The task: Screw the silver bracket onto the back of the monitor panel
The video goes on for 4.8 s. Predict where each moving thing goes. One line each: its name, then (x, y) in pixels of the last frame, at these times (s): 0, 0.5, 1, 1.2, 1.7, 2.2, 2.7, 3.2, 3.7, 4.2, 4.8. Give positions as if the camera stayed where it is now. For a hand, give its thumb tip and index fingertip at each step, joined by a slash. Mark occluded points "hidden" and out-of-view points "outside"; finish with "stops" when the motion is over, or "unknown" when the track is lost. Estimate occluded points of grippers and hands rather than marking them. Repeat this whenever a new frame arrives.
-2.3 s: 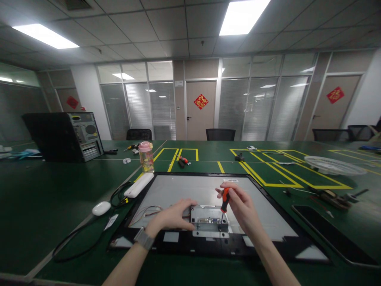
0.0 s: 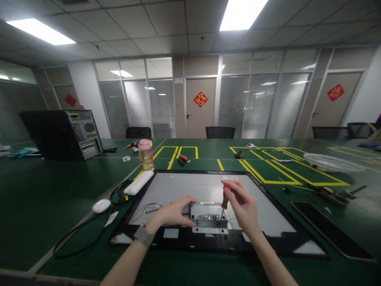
right hand: (226, 190)/(221, 184) (230, 187)/(222, 180) (231, 186)/(223, 183) (228, 190)/(224, 193) (229, 189)/(224, 192) (227, 189)/(222, 188) (223, 188)/(222, 182) (225, 187)/(223, 181) (227, 187)/(223, 179) (231, 187)/(223, 179) (229, 187)/(224, 182)

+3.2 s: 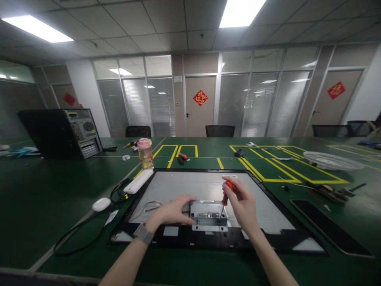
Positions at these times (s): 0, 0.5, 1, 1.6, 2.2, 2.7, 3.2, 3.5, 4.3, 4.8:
right hand: (225, 186)/(223, 180) (227, 185)/(223, 177) (230, 185)/(222, 177) (229, 185)/(223, 180) (233, 182)/(224, 181) (232, 183)/(225, 181) (233, 182)/(226, 184) (229, 184)/(223, 180) stops

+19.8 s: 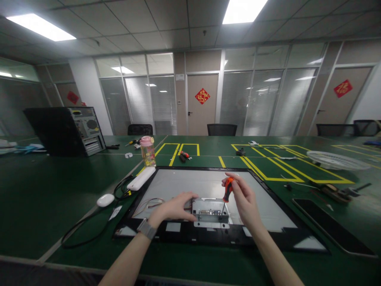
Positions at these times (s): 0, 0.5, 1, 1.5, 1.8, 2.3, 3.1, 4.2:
right hand: (233, 181)/(226, 176) (233, 181)/(226, 175) (230, 183)/(227, 178) (232, 184)/(224, 179) (227, 185)/(225, 181) (225, 187)/(223, 179) (232, 185)/(224, 178) (237, 181)/(228, 179)

